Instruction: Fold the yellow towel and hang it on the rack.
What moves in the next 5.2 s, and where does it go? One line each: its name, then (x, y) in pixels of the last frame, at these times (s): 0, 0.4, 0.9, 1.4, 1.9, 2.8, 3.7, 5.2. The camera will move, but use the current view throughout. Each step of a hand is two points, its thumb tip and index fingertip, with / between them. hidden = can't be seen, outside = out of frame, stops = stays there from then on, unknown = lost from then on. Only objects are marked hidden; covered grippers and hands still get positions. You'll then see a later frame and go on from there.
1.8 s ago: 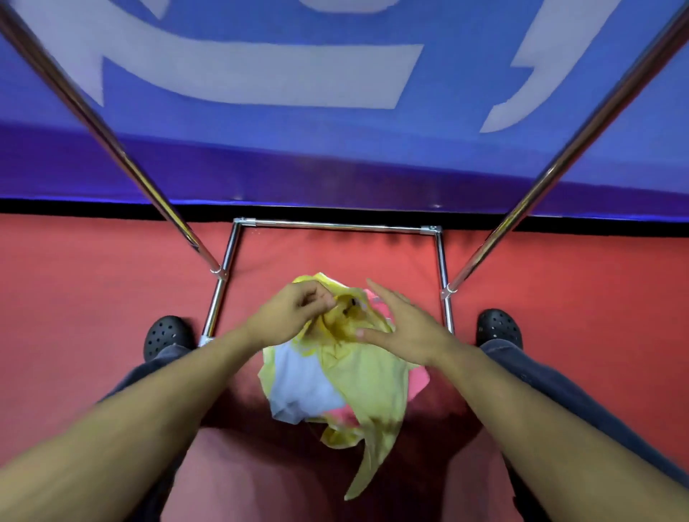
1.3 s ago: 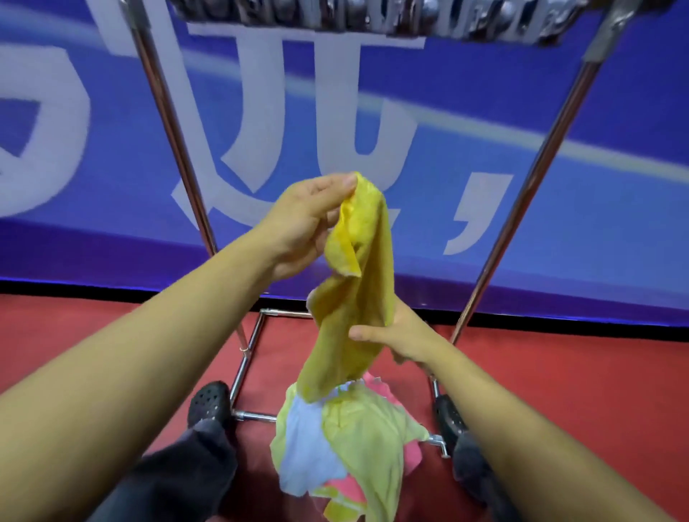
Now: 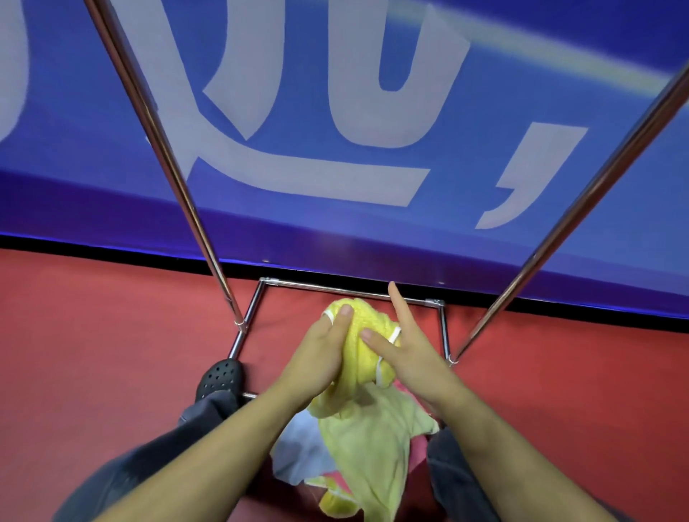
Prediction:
yellow towel: (355, 353) (354, 360) (340, 321) (353, 320) (347, 321) (346, 324) (355, 325) (338, 326)
left hand: (352, 300)/(360, 329) (312, 275)/(316, 309) (266, 273)/(283, 279) (269, 276)/(286, 279) (268, 284)/(261, 250) (268, 287)/(265, 264) (263, 293)/(264, 276) (238, 278)/(244, 285)
right hand: (361, 334)/(388, 282) (403, 305)/(406, 294) (433, 305)/(435, 292) (465, 295)/(458, 285) (459, 303)/(447, 285) (446, 301)/(448, 284) (472, 299)/(459, 281) (449, 301)/(447, 304)

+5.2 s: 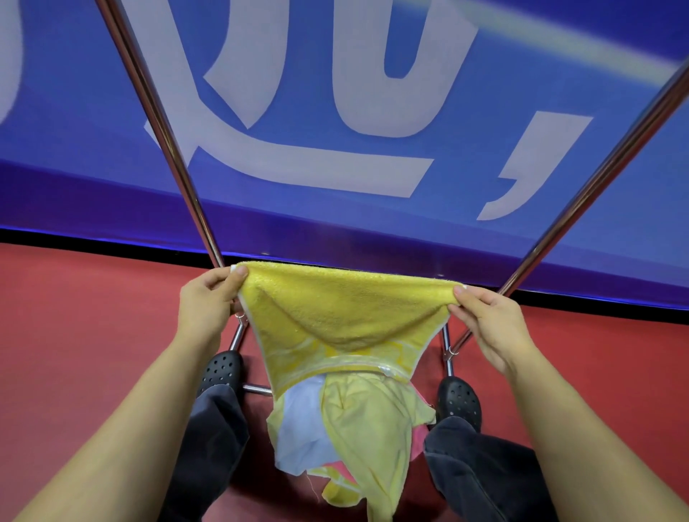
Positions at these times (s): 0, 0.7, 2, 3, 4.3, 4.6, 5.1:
yellow towel: (344, 315) (347, 320) (359, 304) (371, 312) (364, 315) (380, 329) (364, 330)
left hand: (243, 268)/(249, 274) (314, 275)/(320, 280) (343, 296)/(340, 278) (354, 318)/(348, 315) (330, 284)/(334, 277) (351, 341)/(391, 312) (341, 331)/(350, 297)
right hand: (455, 289)/(452, 292) (384, 281)/(383, 283) (385, 264)/(382, 264) (403, 273)/(398, 270) (426, 265)/(422, 266) (418, 277)/(413, 280) (389, 291)/(386, 293)

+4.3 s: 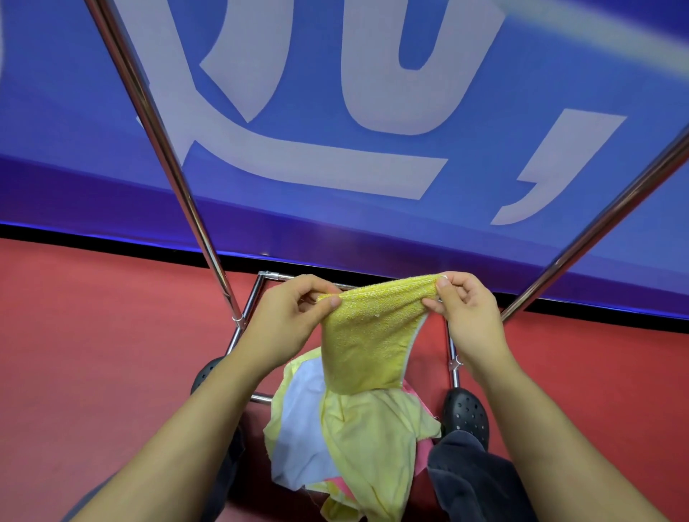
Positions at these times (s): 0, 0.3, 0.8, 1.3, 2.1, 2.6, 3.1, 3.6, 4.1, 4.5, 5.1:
yellow towel: (371, 332) (389, 347) (371, 347) (337, 364) (330, 367) (353, 350) (342, 336) (347, 330) (351, 324) (345, 313) (352, 303)
left hand: (335, 297)/(340, 290) (358, 361)/(402, 331) (346, 348)/(357, 309) (336, 336)/(340, 304) (329, 324)/(338, 298) (342, 317)/(328, 307) (365, 314)/(360, 285) (356, 287)/(356, 270) (366, 284)/(368, 264) (359, 256)/(357, 245) (364, 244)/(363, 235)
right hand: (441, 277)/(436, 278) (431, 289)/(426, 292) (400, 304)/(396, 307) (359, 332)/(359, 331) (337, 349)/(347, 331) (371, 309)/(371, 306) (375, 292)/(372, 281) (348, 345)/(366, 309) (332, 341)/(340, 326) (326, 377)/(333, 358) (335, 370)/(337, 351)

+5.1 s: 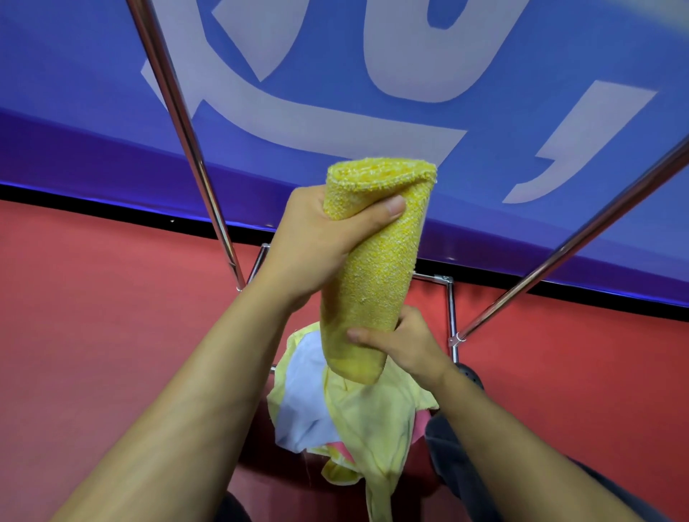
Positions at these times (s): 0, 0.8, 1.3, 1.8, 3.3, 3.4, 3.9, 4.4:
yellow towel: (371, 269) (354, 328) (384, 338) (394, 329) (376, 343) (390, 332) (380, 336) (375, 289)
left hand: (393, 207)/(393, 197) (330, 251)/(329, 258) (345, 225)/(366, 236) (404, 269)/(407, 268) (402, 339)/(408, 318) (400, 359)/(411, 327) (401, 335)/(407, 309) (386, 322)/(391, 281)
right hand: (349, 337)/(350, 319) (354, 331)/(361, 255) (391, 295)/(384, 263) (408, 278)/(405, 234) (403, 285)/(404, 286) (415, 276)/(415, 275) (402, 280)/(401, 271) (382, 278)/(371, 283)

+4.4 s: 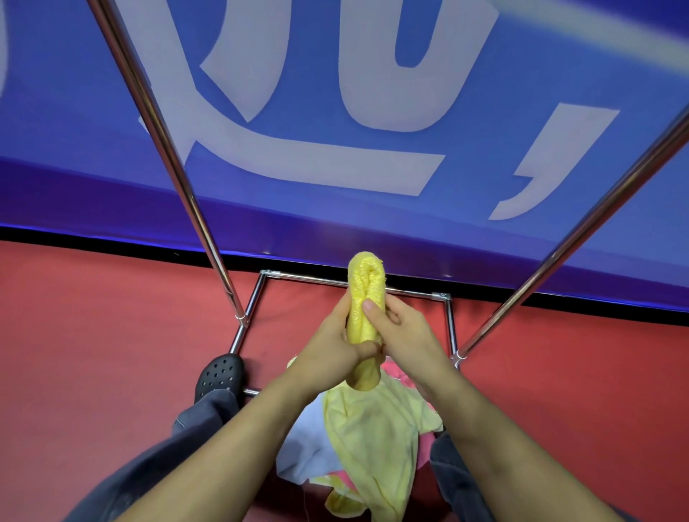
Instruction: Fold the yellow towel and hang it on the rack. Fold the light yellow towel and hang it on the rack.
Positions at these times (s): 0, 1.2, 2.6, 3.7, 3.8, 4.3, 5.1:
yellow towel: (366, 312) hidden outside stops
light yellow towel: (377, 436) (377, 436) (377, 436) (378, 419) (383, 412) (420, 436) outside

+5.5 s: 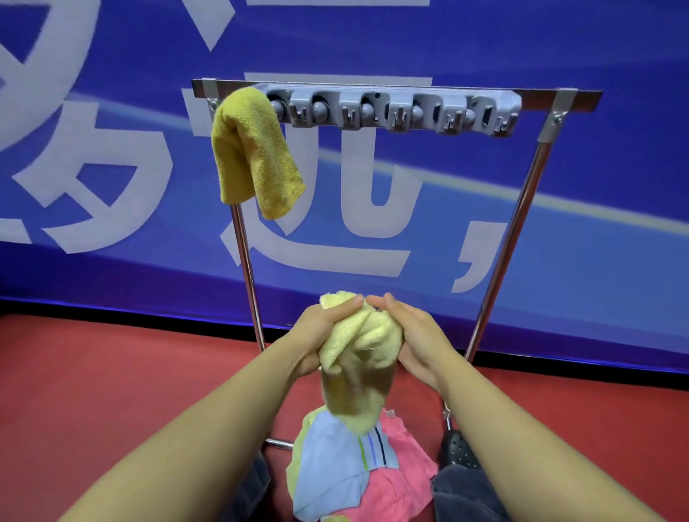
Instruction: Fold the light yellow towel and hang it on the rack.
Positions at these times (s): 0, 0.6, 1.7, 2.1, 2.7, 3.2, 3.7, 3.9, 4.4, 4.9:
light yellow towel: (358, 357) (357, 360) (356, 323) (342, 340) (366, 346) (363, 368) (352, 367) (351, 358) stops
left hand: (365, 301)/(370, 312) (338, 278)/(333, 306) (274, 271)/(288, 280) (281, 277)/(267, 275) (293, 310)/(294, 314) (298, 345)/(296, 337) (290, 333)/(283, 337) (290, 321)/(283, 332) (294, 319)/(290, 319) (296, 314)/(290, 315)
right hand: (384, 297)/(366, 304) (388, 303)/(384, 282) (443, 292)/(438, 269) (458, 295)/(439, 273) (453, 297)/(458, 290) (439, 347)/(444, 336) (432, 353)/(435, 355) (435, 349)/(439, 352) (429, 364)/(433, 368) (429, 381)/(434, 370)

